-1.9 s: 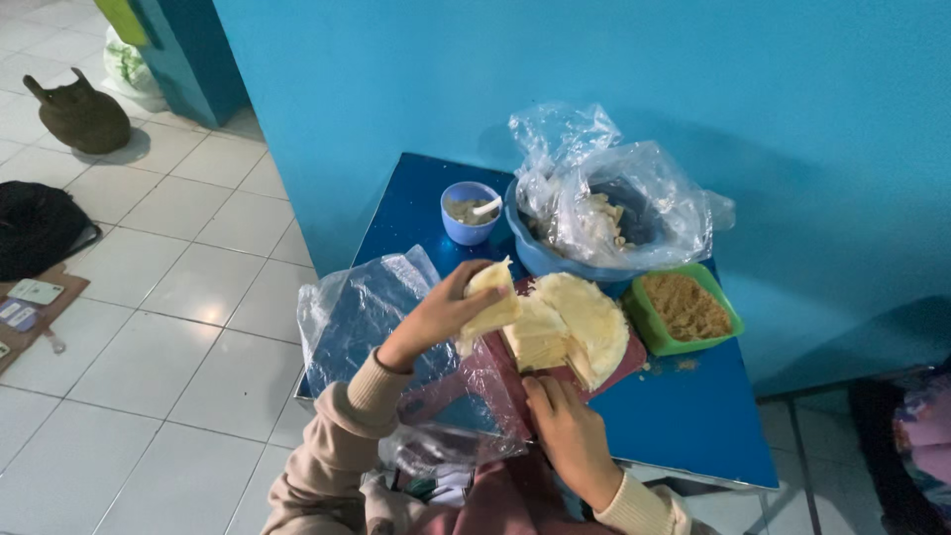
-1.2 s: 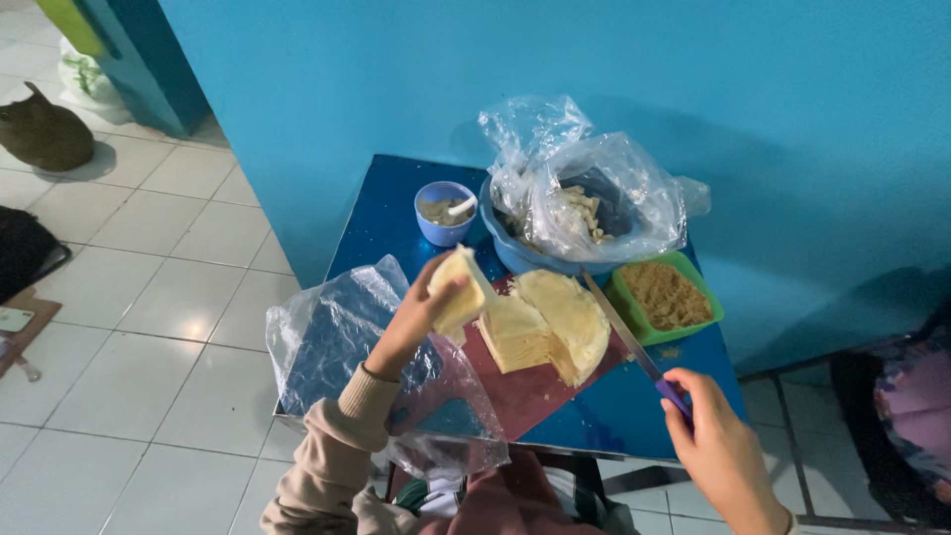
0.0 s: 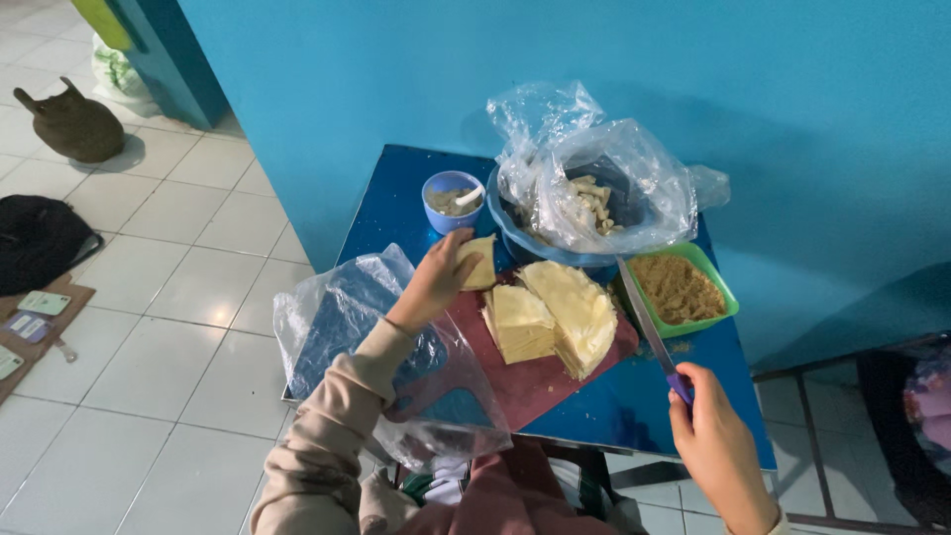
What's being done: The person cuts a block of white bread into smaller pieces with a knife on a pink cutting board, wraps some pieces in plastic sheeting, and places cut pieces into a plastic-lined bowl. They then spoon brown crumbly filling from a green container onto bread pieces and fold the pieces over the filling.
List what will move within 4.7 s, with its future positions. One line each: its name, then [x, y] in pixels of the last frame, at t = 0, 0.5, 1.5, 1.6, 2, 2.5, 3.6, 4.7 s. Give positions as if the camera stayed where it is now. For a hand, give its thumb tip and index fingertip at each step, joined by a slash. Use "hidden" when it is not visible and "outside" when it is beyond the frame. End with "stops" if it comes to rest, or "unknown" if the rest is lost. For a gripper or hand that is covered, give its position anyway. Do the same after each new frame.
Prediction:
knife with purple handle: [657, 345] [651, 346] [650, 344] [661, 343] [645, 358] [623, 345] [620, 344] [614, 363]
quarter stack of pale pastry sheets: [520, 322] [523, 330] [410, 273] [410, 274] [397, 273] stops
rounded stack of pale pastry sheets: [575, 312] [575, 312] [575, 312] [575, 312] [575, 312] [571, 315] [523, 309] [525, 309]
left hand: [481, 255]/[471, 231] [509, 340]/[517, 299] [407, 277]/[396, 249] [399, 282]/[378, 244] [520, 271]/[518, 260] [555, 297]/[526, 297] [520, 323]/[485, 259] [502, 300]/[505, 276]
right hand: [671, 396]/[684, 369] [664, 400]/[677, 371] [668, 401]/[680, 373] [672, 403]/[689, 375] [655, 404]/[667, 369] [621, 370]/[612, 360] [618, 375]/[610, 351] [659, 448]/[651, 374]

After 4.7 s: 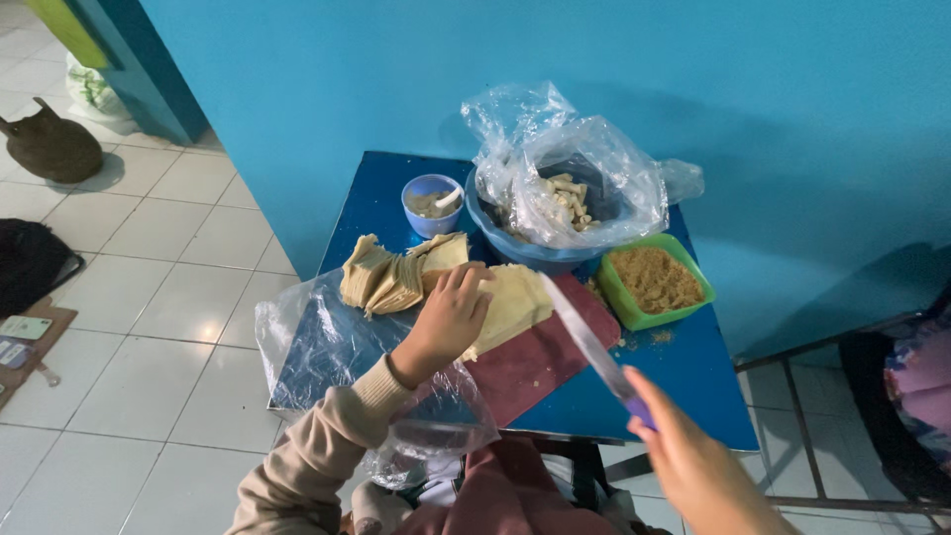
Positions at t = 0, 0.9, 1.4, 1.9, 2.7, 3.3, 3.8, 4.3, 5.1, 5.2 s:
knife with purple handle: [599, 357] [515, 323] [513, 318] [510, 313] [528, 326] [531, 315] [516, 299] stops
left hand: [487, 300]/[488, 276] [491, 322]/[488, 298] [474, 289]/[470, 286] [488, 292]/[478, 288] [497, 292]/[482, 289] [496, 302]/[488, 290] [498, 304]/[487, 286] [502, 301]/[490, 291] [509, 302]/[492, 285] [512, 298]/[492, 285]
right hand: [647, 437]/[636, 365] [554, 406]/[533, 332] [558, 398]/[533, 328] [554, 397]/[530, 327] [566, 384]/[559, 336] [553, 342]/[569, 348] [542, 331]/[543, 327] [545, 333]/[550, 332] [534, 331]/[539, 332] [533, 330]/[534, 329]

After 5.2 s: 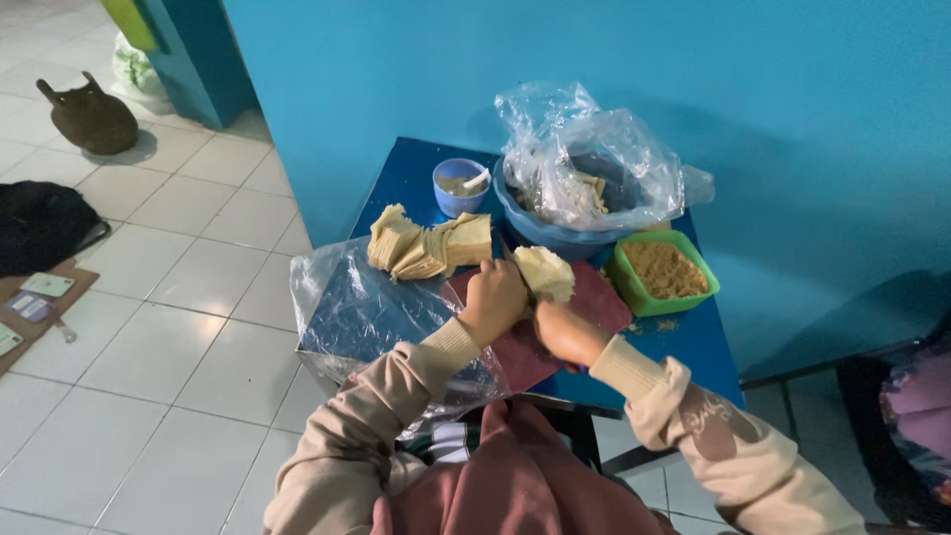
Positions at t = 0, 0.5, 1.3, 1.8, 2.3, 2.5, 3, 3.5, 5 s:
knife with purple handle: [525, 288] [552, 328] [534, 309] [541, 332] [531, 312] [541, 330] [531, 312] [543, 342] [528, 314]
rounded stack of pale pastry sheets: [528, 306] [528, 306] [522, 306] [518, 307] [512, 300] [511, 304] [508, 303] stops
left hand: [523, 289]/[505, 275] [515, 283]/[505, 274] [518, 284]/[507, 277] [519, 277]/[505, 271] [517, 265]/[500, 265] [513, 266]/[496, 263] [511, 270]/[495, 268] [512, 273]/[496, 268] [502, 271]/[491, 274]
right hand: [542, 319]/[542, 320] [563, 355]/[575, 358] [537, 320]/[537, 325] [546, 357]/[557, 356] [521, 317]/[539, 314] [542, 348]/[553, 346] [534, 328]/[543, 338] [555, 369]/[568, 378] [530, 332]/[543, 332]

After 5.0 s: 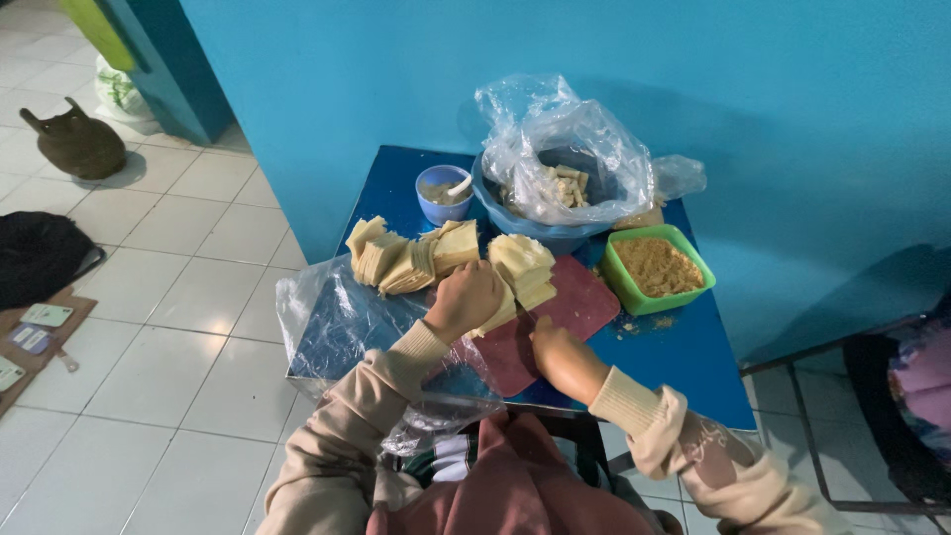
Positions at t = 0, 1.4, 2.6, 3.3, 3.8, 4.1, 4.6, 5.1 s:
knife with purple handle: [525, 317] [613, 275] [608, 298] stops
small clear plastic bag: [520, 114] [520, 114] [521, 126] [501, 119] [522, 191] [515, 223] [541, 229] [534, 237]
left hand: [496, 274]/[485, 277] [471, 306]/[473, 284] [505, 142]/[499, 118] [471, 86]/[467, 75] [502, 185]/[500, 172] [433, 148]/[430, 146] [418, 144]/[443, 141] [498, 236]/[521, 213]
right hand: [528, 334]/[542, 333] [625, 317]/[631, 296] [532, 291]/[537, 289] [538, 288]/[538, 274] [531, 257]/[544, 228] [601, 228]/[594, 234] [626, 239]/[611, 234] [647, 236]/[625, 225]

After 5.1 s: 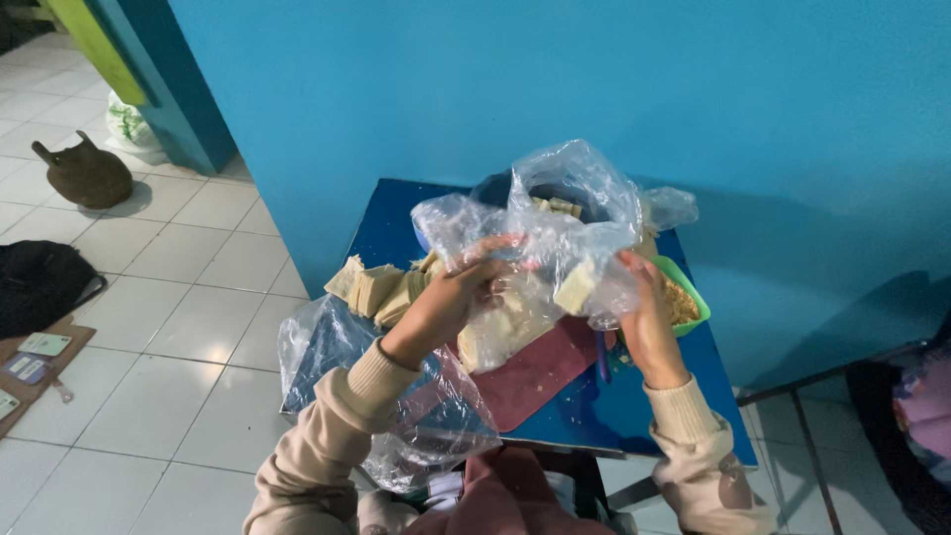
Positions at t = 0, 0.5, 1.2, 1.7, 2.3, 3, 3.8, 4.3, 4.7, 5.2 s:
quarter stack of pale pastry sheets: [529, 314] [529, 314] [529, 314] [529, 314] [528, 306] [539, 325] [505, 341] [556, 264] [557, 271] [495, 303]
small clear plastic bag: [529, 267] [462, 278] [466, 268] [442, 280] [452, 283] [455, 277] [451, 250] [551, 292] [576, 315] [456, 315]
left hand: [493, 267]/[516, 244] [424, 278]/[427, 226] [473, 342]/[485, 296] [420, 304]/[431, 262] [468, 332]/[481, 299] [454, 307]/[459, 264] [490, 319]/[494, 288] [571, 398]/[591, 375] [580, 402]/[622, 375] [444, 314]/[464, 265]
right hand: [641, 266]/[620, 255] [548, 270]/[546, 257] [533, 276]/[524, 265] [553, 281]/[550, 278] [538, 294]/[528, 294] [533, 334]/[525, 314] [513, 324]/[495, 299] [575, 295]/[551, 265] [565, 300]/[577, 229] [422, 338]/[408, 306]

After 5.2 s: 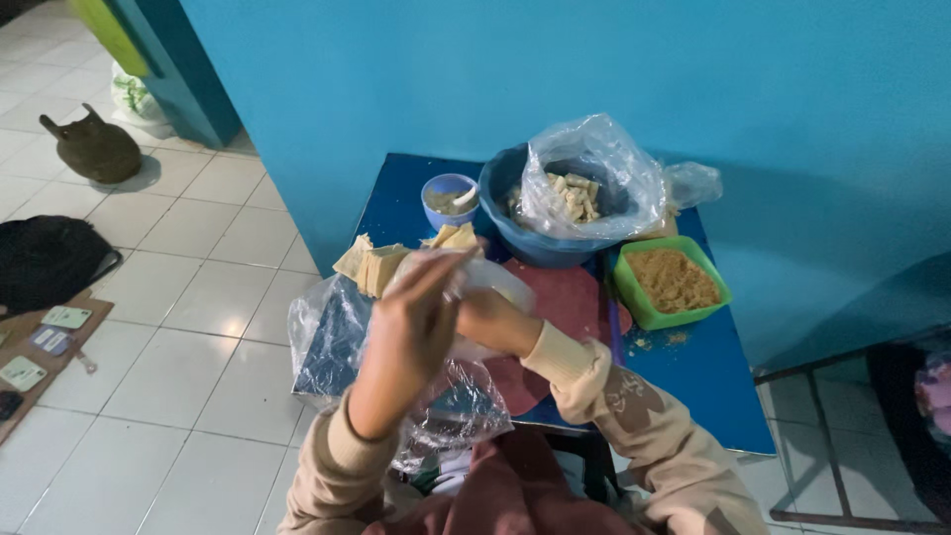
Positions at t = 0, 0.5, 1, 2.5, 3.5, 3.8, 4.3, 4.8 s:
rounded stack of pale pastry sheets: [503, 301] [507, 294] [493, 315] hidden [529, 286] [537, 294] stops
quarter stack of pale pastry sheets: [511, 288] [448, 320] hidden hidden hidden hidden hidden hidden
small clear plastic bag: [468, 297] [453, 310] [460, 344] [552, 290] [568, 295] [552, 289] stops
left hand: [455, 297]/[477, 247] [403, 269]/[416, 240] [458, 306]/[453, 288] [561, 253]/[586, 225] [552, 301]/[572, 270] [464, 247]/[478, 234] [489, 273]/[482, 235] [483, 254]/[483, 245]
right hand: [432, 319]/[418, 287] [505, 294]/[508, 289] [493, 339]/[498, 298] [528, 265]/[501, 259] [529, 315]/[533, 288] [555, 292]/[560, 274] [560, 263]/[553, 261] [554, 265]/[546, 260]

